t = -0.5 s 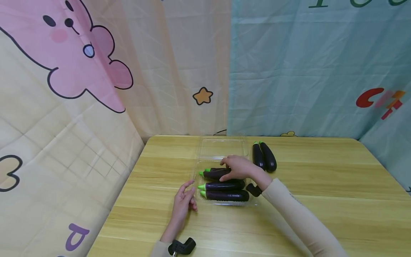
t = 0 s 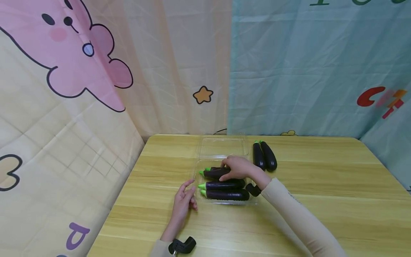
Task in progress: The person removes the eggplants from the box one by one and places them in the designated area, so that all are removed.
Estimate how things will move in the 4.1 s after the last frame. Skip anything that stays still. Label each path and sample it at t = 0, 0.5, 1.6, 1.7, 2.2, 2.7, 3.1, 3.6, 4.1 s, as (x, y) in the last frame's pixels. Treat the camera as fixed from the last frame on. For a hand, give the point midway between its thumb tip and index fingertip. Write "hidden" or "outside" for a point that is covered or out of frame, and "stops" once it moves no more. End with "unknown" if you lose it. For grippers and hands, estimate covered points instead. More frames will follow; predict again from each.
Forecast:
purple eggplant with green stem: (223, 173) (223, 174) (222, 163) (223, 162) (228, 152) (250, 146) (265, 145) (279, 148) (281, 154)
right hand: (220, 176) (220, 176) (223, 166) (224, 165) (229, 157) (248, 146) (262, 142) (279, 144) (281, 150)

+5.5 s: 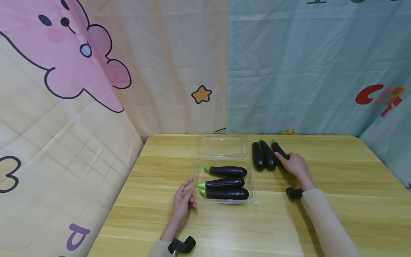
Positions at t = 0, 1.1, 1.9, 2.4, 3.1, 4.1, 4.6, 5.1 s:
purple eggplant with green stem: (222, 184) (222, 184) (222, 184) (221, 183) (222, 184) (221, 181) (219, 175) (222, 167)
right hand: (281, 156) (242, 153) (219, 182) (218, 184) (218, 186) (217, 182) (216, 177) (219, 170)

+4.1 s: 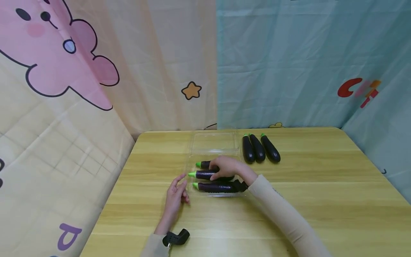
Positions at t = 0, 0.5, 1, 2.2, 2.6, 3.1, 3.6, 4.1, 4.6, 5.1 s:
purple eggplant with green stem: (213, 175) (210, 169) (213, 162) (249, 163) (254, 171) (258, 182) (258, 183) stops
right hand: (209, 177) (208, 172) (210, 165) (246, 159) (252, 167) (255, 177) (255, 177) (256, 173) (255, 173) (257, 179)

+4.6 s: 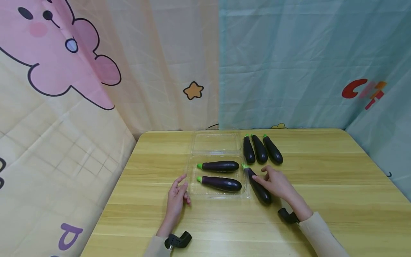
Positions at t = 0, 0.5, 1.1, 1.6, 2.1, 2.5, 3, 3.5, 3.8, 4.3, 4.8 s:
purple eggplant with green stem: (258, 186) (259, 188) (256, 199) stops
purple eggplant with green stem: (221, 183) (221, 183) (221, 183) (221, 183) (221, 183) (220, 184) (220, 184) (221, 184) (221, 184) (221, 178) (220, 172)
right hand: (257, 175) (259, 181) (254, 171) (228, 169) (219, 179) (217, 183) (216, 185) (218, 187) (218, 187) (217, 180) (215, 174)

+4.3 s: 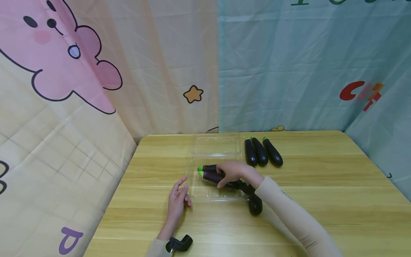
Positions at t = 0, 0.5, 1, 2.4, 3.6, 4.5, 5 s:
purple eggplant with green stem: (221, 180) (221, 174) (222, 167) (267, 181) (266, 185) (262, 183) (262, 183)
right hand: (217, 182) (215, 176) (218, 167) (265, 182) (265, 186) (264, 176) (236, 167)

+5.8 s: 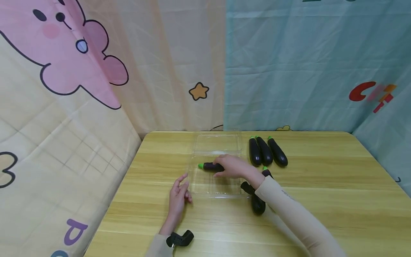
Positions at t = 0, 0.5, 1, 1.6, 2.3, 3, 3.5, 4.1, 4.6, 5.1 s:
purple eggplant with green stem: (220, 167) (220, 168) (220, 170) (219, 171) (217, 163) (225, 159) (251, 159) (281, 170) (288, 184) (288, 189)
right hand: (213, 171) (214, 170) (215, 173) (213, 173) (211, 164) (219, 159) (246, 156) (277, 164) (283, 176) (283, 180)

